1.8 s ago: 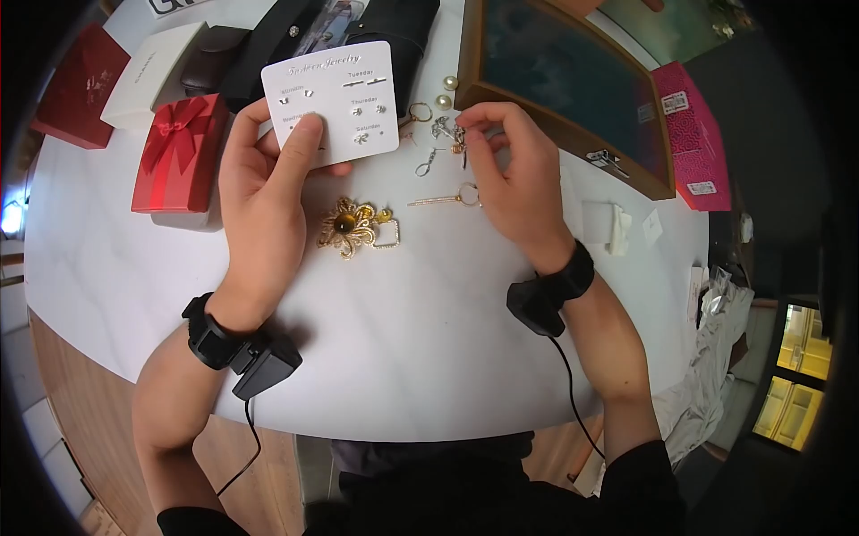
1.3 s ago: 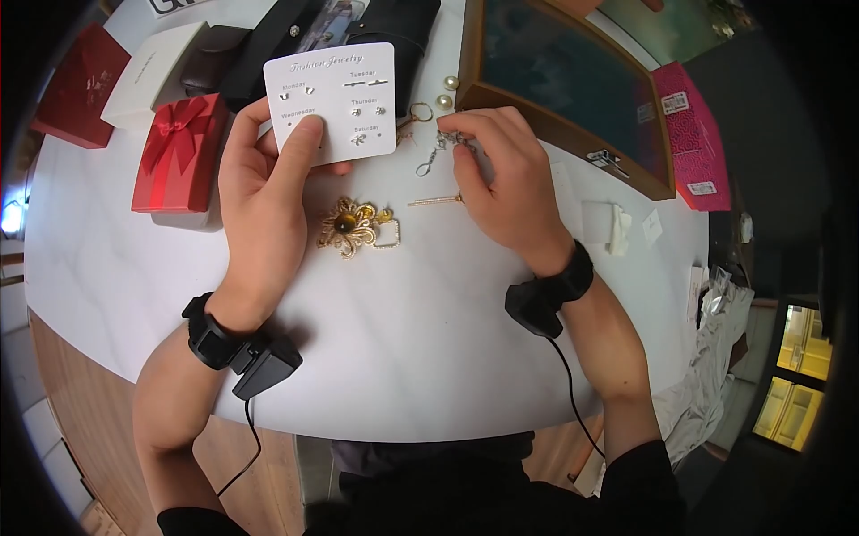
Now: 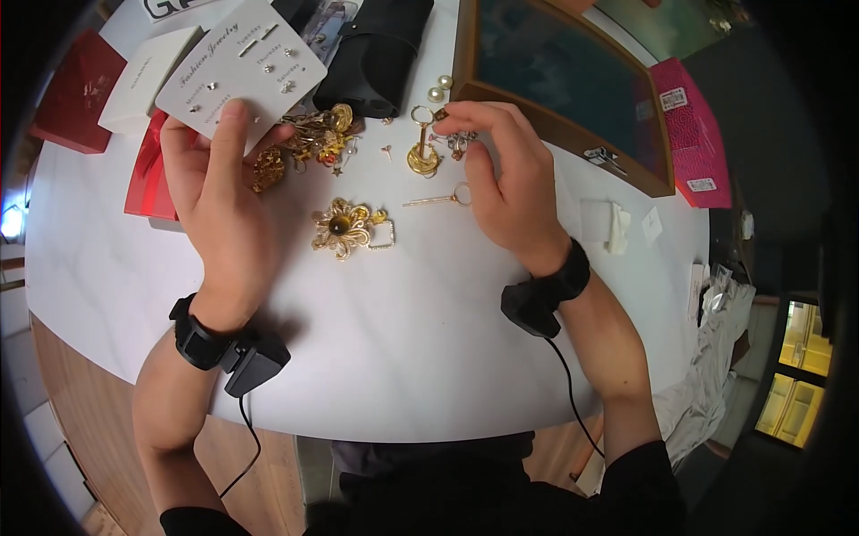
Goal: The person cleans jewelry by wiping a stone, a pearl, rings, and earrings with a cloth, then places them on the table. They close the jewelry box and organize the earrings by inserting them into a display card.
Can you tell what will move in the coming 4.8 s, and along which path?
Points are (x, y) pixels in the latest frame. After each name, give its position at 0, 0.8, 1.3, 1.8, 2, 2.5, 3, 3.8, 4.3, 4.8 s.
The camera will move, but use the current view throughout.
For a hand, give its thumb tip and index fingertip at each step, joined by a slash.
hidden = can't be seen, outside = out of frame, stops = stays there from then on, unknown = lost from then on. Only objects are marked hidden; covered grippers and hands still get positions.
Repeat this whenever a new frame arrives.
white earring display card: (242, 75) (438, 334) (436, 338) (434, 337) (434, 338) (433, 341) (435, 336) (428, 210) (413, 175) (410, 173)
black glasses case with strap: (372, 56) (372, 56) (379, 7) (400, 16) stops
gold crescent hoop earring: (340, 117) (340, 117) (340, 117) (326, 132) (332, 164) (332, 164) (332, 164) (332, 164) hidden hidden
gold oval hoop earring: (309, 127) (309, 127) (309, 127) (309, 127) (307, 133) (324, 119) (321, 126) stops
orange floral jewelry piece: (326, 155) (326, 155) (326, 155) (319, 160) (294, 171) stops
small silver stud earring: hidden hidden hidden hidden hidden hidden (350, 148) (494, 101) (471, 185) (473, 198)
left hand: (227, 104)/(222, 87) (400, 325)/(430, 300) (407, 328)/(433, 310) (407, 328)/(433, 308) (407, 327)/(432, 306) (406, 330)/(433, 307) (408, 325)/(434, 301) (408, 234)/(416, 193) (394, 216)/(391, 154) (392, 215)/(384, 155)
right hand: (478, 151)/(446, 117) (425, 103)/(363, 81) (419, 25)/(403, 19) (334, 146)/(316, 123) (329, 133)/(318, 118) (361, 133)/(350, 115) (367, 143)/(367, 140) (492, 120)/(493, 98) (475, 195)/(486, 181) (470, 201)/(497, 162)

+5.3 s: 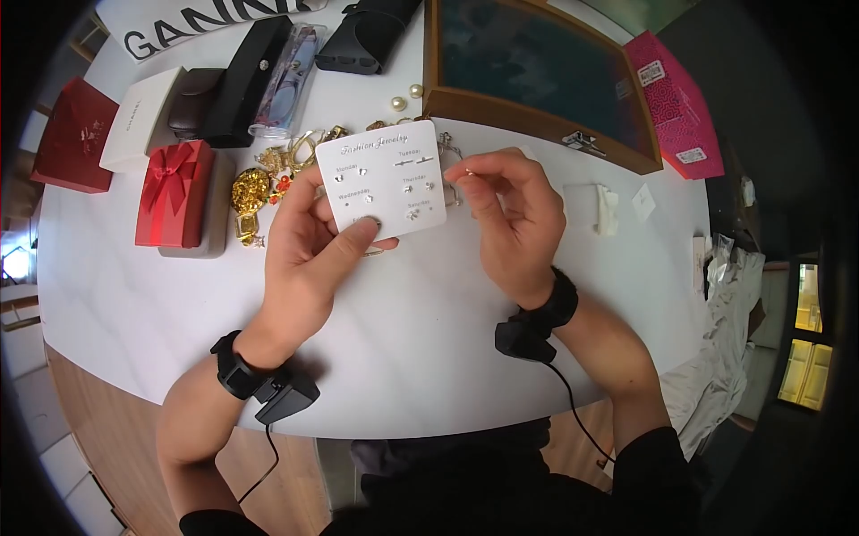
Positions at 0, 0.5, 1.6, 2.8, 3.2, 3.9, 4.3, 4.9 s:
white earring display card: (383, 182) (357, 186) (350, 196) (342, 194) (353, 202) (368, 205) (354, 200) (376, 217)
small silver stud earring: (468, 174) (426, 199) (426, 206) (400, 226) (401, 234) (402, 232) (402, 225) (400, 224)
left hand: (373, 226)/(358, 164) (383, 227)/(344, 162) (384, 229)/(345, 170) (374, 222)/(339, 172) (382, 229)/(347, 171) (385, 232)/(359, 179) (380, 225)/(362, 187) (388, 233)/(376, 210)
right hand: (458, 178)/(465, 167) (449, 204)/(436, 196) (441, 216)/(437, 210) (418, 230)/(418, 213) (413, 240)/(432, 148) (415, 236)/(482, 109) (409, 229)/(419, 177) (407, 232)/(424, 201)

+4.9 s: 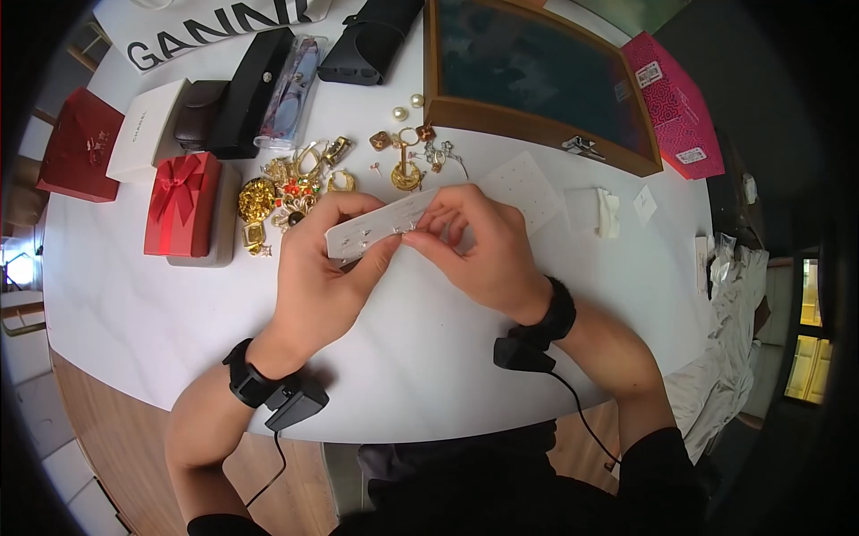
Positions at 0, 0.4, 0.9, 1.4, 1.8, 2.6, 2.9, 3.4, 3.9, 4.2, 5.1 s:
white earring display card: (380, 225) (395, 279) (397, 283) (396, 283) (358, 223) (355, 208) (355, 205) (431, 310) (430, 309) (436, 291) (441, 299)
left hand: (392, 241)/(381, 219) (401, 277)/(397, 238) (408, 296)/(402, 248) (411, 295)/(404, 250) (391, 244)/(374, 211) (393, 244)/(388, 207) (390, 241)/(390, 205) (426, 354)/(451, 294) (418, 328)/(448, 298) (393, 316)/(446, 275) (418, 323)/(453, 300)
right hand: (411, 239)/(427, 209) (430, 237)/(432, 217) (436, 240)/(430, 217) (435, 246)/(431, 230) (420, 238)/(439, 224) (422, 237)/(432, 226) (427, 235)/(431, 223) (482, 180)/(461, 193) (443, 184)/(442, 175) (427, 176)/(423, 166) (443, 159)/(439, 155)

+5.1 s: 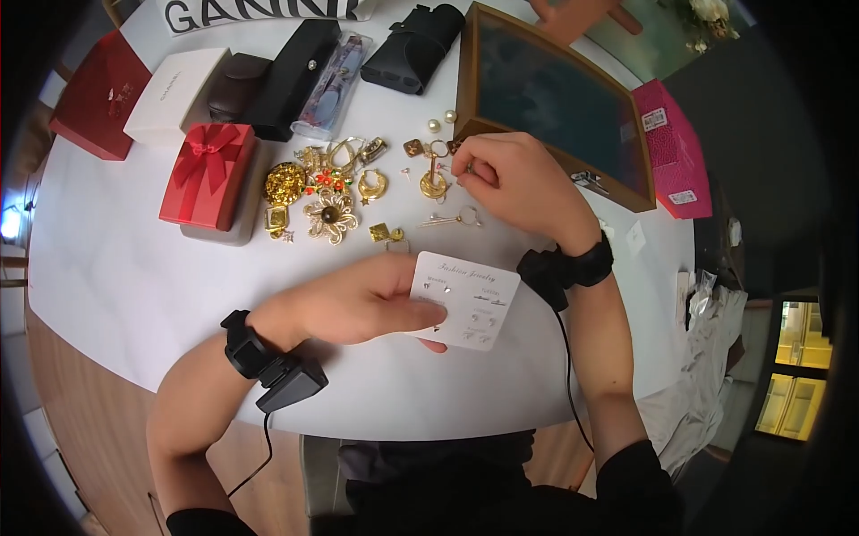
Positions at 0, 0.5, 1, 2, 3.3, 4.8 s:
white earring display card: (462, 301) (461, 296) (460, 282) (463, 311) (464, 318) (449, 257)
left hand: (441, 321)/(471, 303) (442, 314)/(472, 293) (413, 313)/(475, 257) (447, 328)/(467, 322) (446, 335)/(467, 327) (435, 293)/(467, 252)
right hand: (473, 174)/(469, 170) (482, 165)/(478, 163) (451, 166)/(452, 161) (414, 192)/(390, 175) (400, 195)/(392, 178) (486, 110)/(468, 116)

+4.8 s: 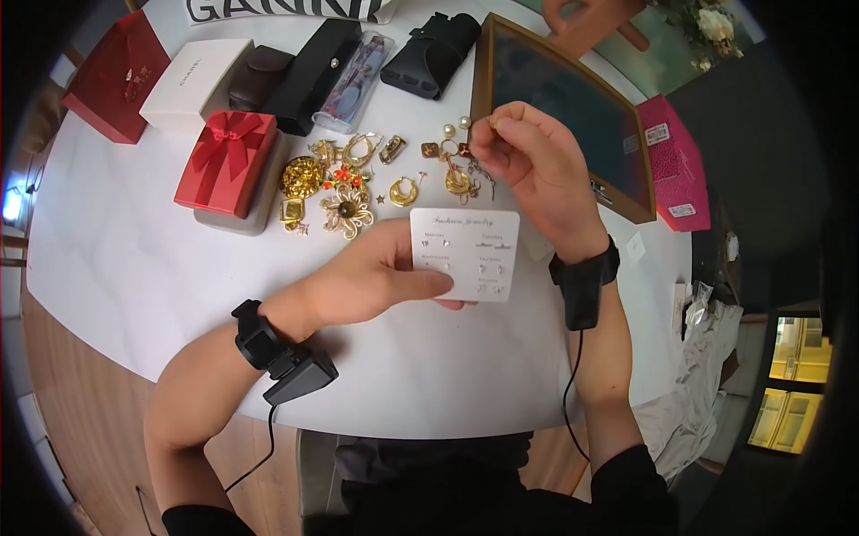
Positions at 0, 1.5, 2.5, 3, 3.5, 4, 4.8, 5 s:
white earring display card: (464, 255) (446, 213) (444, 329) (445, 328) (446, 328) (446, 328) (452, 332) (455, 326)
left hand: (450, 289)/(481, 251) (432, 240)/(445, 187) (409, 325)/(439, 309) (414, 327)/(442, 310) (414, 327)/(438, 310) (413, 327)/(439, 310) (416, 333)/(457, 320) (426, 328)/(459, 317)
right hand: (505, 117)/(488, 122) (496, 149)/(466, 135) (408, 180)/(387, 172) (404, 185)/(379, 178) (442, 195)/(434, 179) (471, 216)/(469, 205) (489, 216)/(485, 211) (484, 214)/(487, 212)

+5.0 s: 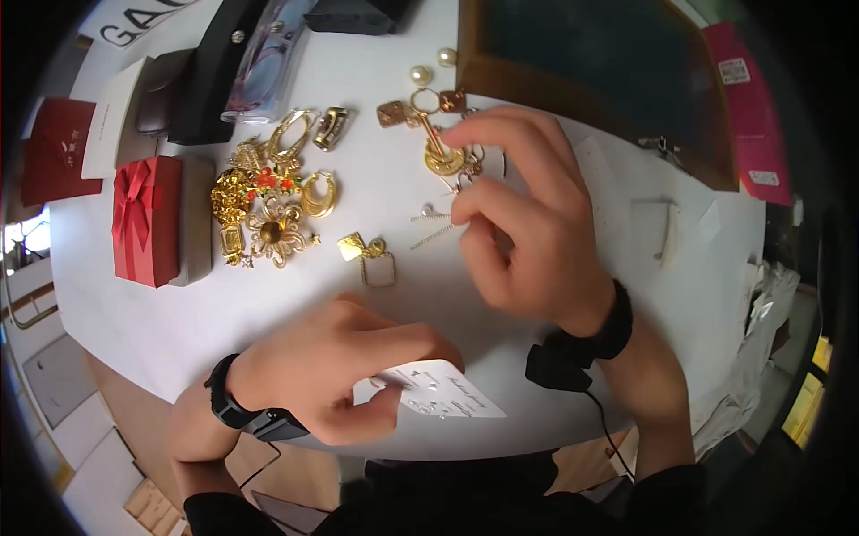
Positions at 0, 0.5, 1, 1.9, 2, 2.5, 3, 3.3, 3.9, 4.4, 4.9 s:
white earring display card: (432, 391) (584, 367) (564, 311) (568, 344) (566, 349) (567, 352) (563, 353) (564, 352) (566, 347) (550, 292) (527, 244)
silver dangling earring: (481, 133) (481, 133) (481, 133) (481, 133) (481, 133) (481, 133) (479, 140) (503, 144) stops
small pearl stud earring: (428, 210) (428, 210) (515, 181) (515, 155) (506, 155) (484, 184) hidden hidden hidden (521, 175) (521, 175)
left hand: (392, 397)/(439, 377) (529, 382)/(575, 348) (519, 347)/(553, 283) (530, 357)/(563, 316) (527, 358)/(565, 320) (535, 363)/(568, 319) (535, 362)/(568, 317) (535, 362)/(568, 317) (532, 359)/(560, 316) (526, 319)/(543, 261) (507, 275)/(501, 213)
right hand: (486, 212)/(488, 211) (575, 149)/(562, 140) (524, 192)/(530, 182) (525, 167)/(530, 160) (520, 165)/(524, 158) (504, 190)/(502, 178) (505, 189)/(489, 155) (518, 172)/(510, 146) (503, 189)/(488, 151) (546, 146)/(538, 133) (573, 236)/(585, 227)

